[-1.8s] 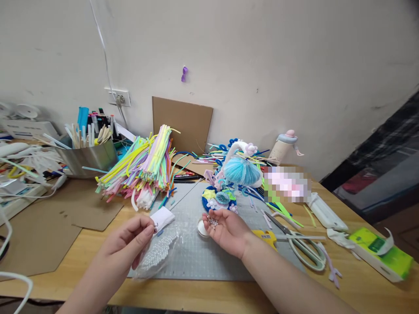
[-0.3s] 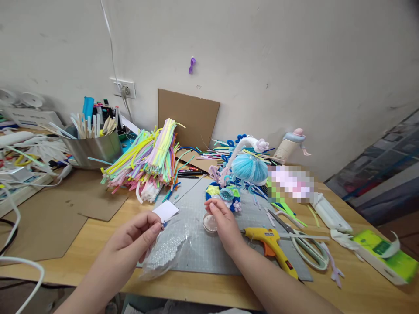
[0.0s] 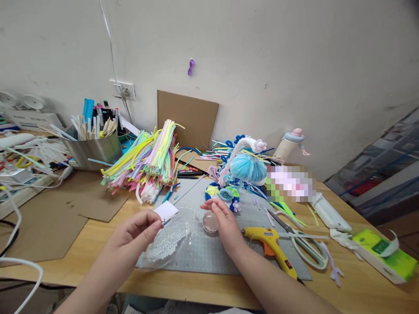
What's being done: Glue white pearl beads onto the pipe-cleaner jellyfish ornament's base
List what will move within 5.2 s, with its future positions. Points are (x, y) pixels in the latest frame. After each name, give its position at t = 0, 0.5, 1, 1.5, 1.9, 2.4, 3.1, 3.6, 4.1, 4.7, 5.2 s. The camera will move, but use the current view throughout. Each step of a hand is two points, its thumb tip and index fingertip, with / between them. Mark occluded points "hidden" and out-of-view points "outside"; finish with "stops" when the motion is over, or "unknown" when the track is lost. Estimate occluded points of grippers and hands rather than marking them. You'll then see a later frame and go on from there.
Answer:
clear plastic bag of pearl beads: (166, 245) (169, 241) (190, 268) (200, 260) (203, 264) (220, 305) (209, 253) hidden hidden hidden hidden
yellow hot glue gun: (270, 241) (270, 241) (270, 241) (270, 241) (270, 241) (270, 241) (270, 241) (266, 236) (276, 235) (287, 228) (288, 229)
left hand: (160, 222)/(159, 231) (162, 222)/(160, 231) (161, 311)/(166, 218) (188, 246)/(189, 256) (192, 246)/(192, 253) (188, 250)/(192, 261) (194, 224)/(186, 221) (184, 158)/(175, 149) (221, 228)/(221, 226) (213, 227)/(216, 230) (206, 224)/(208, 230)
right hand: (212, 203)/(206, 204) (193, 233)/(190, 212) (204, 215)/(202, 223) (224, 216)/(227, 224) (233, 237)/(224, 222) (248, 247)/(247, 252) (259, 255)/(255, 248) (280, 254)/(281, 254) (284, 255)/(278, 244) (282, 230)/(277, 236) (284, 233)/(279, 241)

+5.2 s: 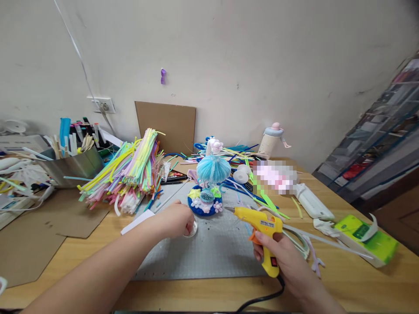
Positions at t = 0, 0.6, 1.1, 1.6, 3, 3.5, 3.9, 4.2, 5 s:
yellow hot glue gun: (263, 227) (265, 231) (280, 223) hidden (231, 233) (233, 233) (232, 233) (231, 233) (228, 235)
left hand: (184, 231)/(186, 236) (186, 229)/(187, 233) (187, 211)/(186, 211) (195, 202)/(191, 202) (192, 211)/(191, 207) (188, 213)/(187, 212) (188, 213)/(188, 212) (189, 212)/(188, 211) (189, 203)/(187, 204)
right hand: (254, 231)/(252, 240) (255, 234)/(252, 244) (262, 229)/(260, 235) unknown

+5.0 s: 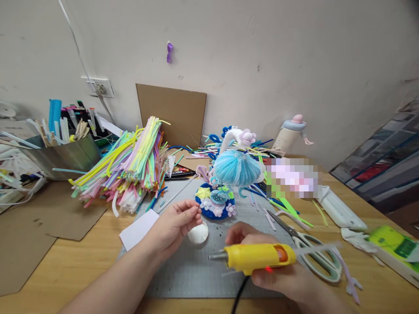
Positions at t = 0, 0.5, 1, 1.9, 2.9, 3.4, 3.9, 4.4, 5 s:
yellow hot glue gun: (257, 257) (272, 241) (261, 216) (282, 234) (255, 204) (254, 205) (252, 205) stops
pipe-cleaner jellyfish ornament: (225, 178) (225, 178) (226, 181) (231, 184) stops
left hand: (201, 208)/(198, 208) (189, 175)/(190, 175) (202, 174)/(202, 173) (203, 222)/(205, 222) (222, 209)/(224, 211) unknown
right hand: (253, 279)/(242, 266) (259, 246)/(257, 231) (252, 218)/(252, 211) (269, 233)/(272, 227) (250, 198)/(246, 197) (247, 198)/(244, 197) (245, 199)/(241, 198) stops

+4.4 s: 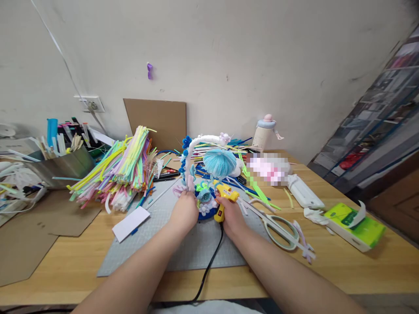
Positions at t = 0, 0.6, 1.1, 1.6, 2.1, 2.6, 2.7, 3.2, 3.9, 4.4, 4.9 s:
yellow hot glue gun: (225, 195) (226, 195) (226, 196) (226, 195) (226, 197) (224, 196) (224, 197) (224, 197) (230, 200) (234, 197) (239, 216)
left hand: (198, 199)/(197, 200) (189, 199)/(190, 204) (184, 205)/(184, 206) (184, 208)/(187, 208) (186, 208)/(185, 212) (186, 208)/(184, 212) (186, 208)/(183, 212) (184, 209)/(182, 212) stops
right hand: (218, 193)/(216, 192) (219, 192)/(216, 192) (219, 192)/(217, 192) (219, 192)/(217, 192) (219, 192)/(217, 192) (218, 193)/(216, 193) (218, 193)/(216, 193) (217, 194)/(216, 193) (223, 196)/(221, 196) (228, 195)/(226, 194) (233, 221)/(238, 226)

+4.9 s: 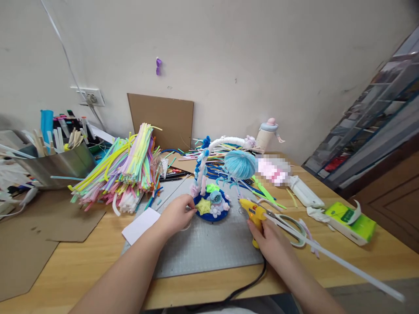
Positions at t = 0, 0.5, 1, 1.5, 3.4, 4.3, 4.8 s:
yellow hot glue gun: (255, 215) (254, 212) (258, 211) (263, 218) (263, 216) (272, 213) (319, 209)
left hand: (196, 209)/(195, 210) (195, 210)/(194, 211) (195, 210)/(195, 211) (192, 208)/(192, 209) (78, 220)/(72, 225) (177, 230)/(180, 236) (187, 230)/(190, 223)
right hand: (249, 220)/(253, 224) (252, 224)/(258, 224) (253, 227)/(258, 229) (200, 214)/(196, 208) (257, 223)/(275, 249) (265, 219)/(284, 238) (315, 214)/(311, 220)

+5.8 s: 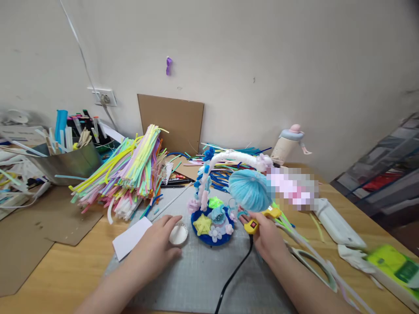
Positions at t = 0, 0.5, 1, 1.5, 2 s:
left hand: (178, 243)/(182, 217) (181, 234)/(187, 236) (184, 232)/(188, 236) (183, 232)/(187, 236) (186, 233)/(189, 233)
right hand: (248, 207)/(249, 205) (250, 216)/(254, 214) (255, 210)/(252, 209) (251, 210)/(252, 213) (253, 215)/(255, 213)

